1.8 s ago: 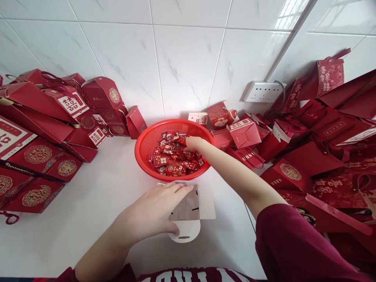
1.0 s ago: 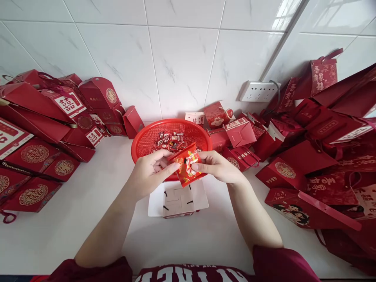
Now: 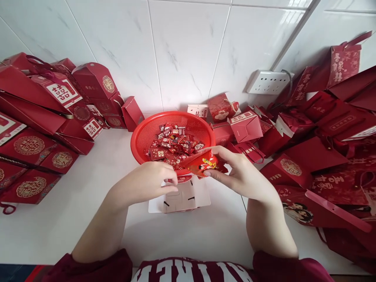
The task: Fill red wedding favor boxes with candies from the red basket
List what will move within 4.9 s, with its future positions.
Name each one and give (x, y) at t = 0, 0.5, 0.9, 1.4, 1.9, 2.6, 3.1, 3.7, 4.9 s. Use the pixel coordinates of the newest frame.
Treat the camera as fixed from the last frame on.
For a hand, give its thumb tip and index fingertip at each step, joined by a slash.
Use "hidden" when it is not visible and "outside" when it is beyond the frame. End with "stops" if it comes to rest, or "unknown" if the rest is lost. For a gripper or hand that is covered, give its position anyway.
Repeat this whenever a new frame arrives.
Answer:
small red favor box with white interior: (179, 197) (191, 207) (195, 207) (192, 212) (190, 198) (185, 198) (185, 201) (186, 201) (185, 204)
bright red and gold snack packet: (203, 163) (200, 186) (202, 196) (194, 207) (186, 200) stops
left hand: (178, 184)/(173, 188) (184, 177)/(178, 184) (186, 176)/(174, 183) (175, 184)/(166, 190) (179, 176)/(165, 180) (179, 175)/(165, 179) (179, 176)/(166, 179) (179, 176)/(167, 180) (182, 177)/(168, 180)
right hand: (208, 173)/(200, 157) (207, 191)/(187, 177) (207, 196)/(182, 188) (197, 193)/(186, 198) (214, 156)/(206, 149) (197, 154)/(187, 149) (196, 154)/(187, 145) (192, 153)/(186, 151) (192, 196)/(189, 204)

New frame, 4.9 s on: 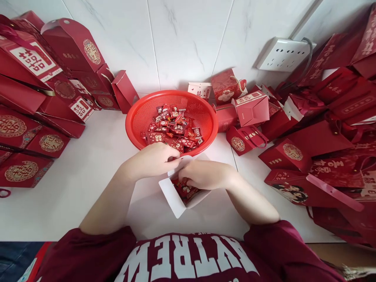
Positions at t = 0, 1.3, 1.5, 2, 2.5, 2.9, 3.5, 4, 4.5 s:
small red favor box with white interior: (186, 189) (188, 186) (188, 186) (188, 186) (188, 186) (188, 186) (188, 186) (188, 186) (191, 183)
dark red candy packet with white print: hidden (195, 143) (196, 143) (197, 145) (197, 164) (201, 150) (202, 147) (189, 181) (189, 181)
left hand: (181, 161)/(166, 165) (181, 143)/(178, 152) (183, 144)/(178, 154) (183, 143)/(180, 154) (194, 162)/(189, 175) (195, 161)/(190, 162) (178, 140)/(174, 146) (177, 149)/(164, 158) (179, 161)/(170, 169)
right hand: (191, 180)/(188, 187) (205, 135)/(206, 135) (205, 135)/(205, 135) (216, 134)/(205, 133) (210, 163)/(205, 162) (207, 149)/(208, 150) (211, 145)/(212, 152) (204, 174)/(198, 171) (208, 179)/(208, 190)

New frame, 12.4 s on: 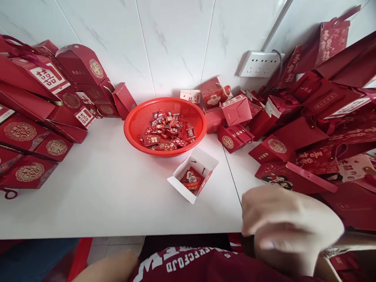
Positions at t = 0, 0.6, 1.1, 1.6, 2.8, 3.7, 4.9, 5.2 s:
small red favor box with white interior: (193, 177) (191, 178) (191, 180) (191, 178) (198, 179) (118, 184) (117, 162) (110, 152)
small red wrapped candy with gold print: hidden hidden hidden hidden (186, 155) (185, 152) (203, 133) (199, 131)
right hand: (259, 241)/(247, 243) (215, 167)/(212, 168) (202, 174)/(200, 158) (210, 168)/(213, 173) (201, 175)/(201, 166) (188, 160)/(186, 149) (197, 141)/(214, 118) (195, 140)/(209, 117)

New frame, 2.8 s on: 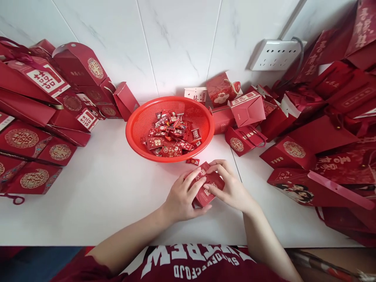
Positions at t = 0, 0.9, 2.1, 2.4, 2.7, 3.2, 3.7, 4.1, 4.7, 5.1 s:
small red favor box with white interior: (205, 186) (121, 193) (119, 167) (113, 156) (106, 147) (105, 142) (105, 128) (106, 125) (105, 127) (101, 122)
small red wrapped candy with gold print: (193, 161) (193, 161) (216, 147) (212, 144) (208, 139) (205, 142) (202, 137) (199, 147) (202, 141) (212, 134)
left hand: (210, 209)/(207, 179) (114, 205)/(103, 178) (131, 174)/(110, 159) (124, 163)/(105, 149) (117, 152)/(96, 140) (114, 147)/(99, 137) (115, 132)/(98, 124) (116, 129)/(99, 122) (116, 131)/(100, 122) (112, 126)/(95, 118)
right hand: (209, 184)/(209, 174) (196, 170)/(194, 159) (209, 154)/(232, 131) (206, 153)/(225, 129) (206, 148)/(221, 124) (202, 151)/(198, 137) (215, 131)/(190, 125) (202, 143)/(183, 128) (207, 147)/(196, 125) (212, 140)/(204, 118)

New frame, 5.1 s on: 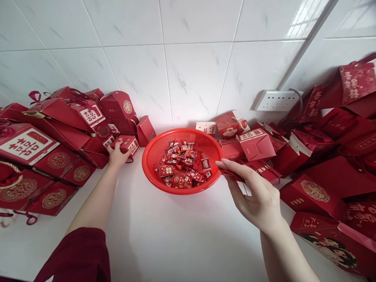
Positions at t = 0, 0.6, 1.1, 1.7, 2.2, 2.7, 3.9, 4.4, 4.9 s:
small red wrapped candy with gold print: (230, 174) (224, 174) (233, 187) (209, 197) (205, 196) (207, 197) (218, 184) (211, 185) (212, 177)
left hand: (133, 150)/(122, 142) (134, 149)/(117, 138) (205, 175)/(201, 194) (206, 178)/(198, 201) (204, 177)/(194, 195) (204, 179)/(194, 199) (212, 191)/(217, 185) (211, 198)/(221, 186) (213, 184)/(217, 177)
right hand: (230, 178)/(224, 161) (223, 182)/(217, 162) (234, 193)/(241, 196) (226, 220)/(216, 228) (219, 221)/(211, 229) (220, 217)/(213, 224) (223, 193)/(237, 182) (224, 199)/(219, 205) (234, 195)/(233, 185)

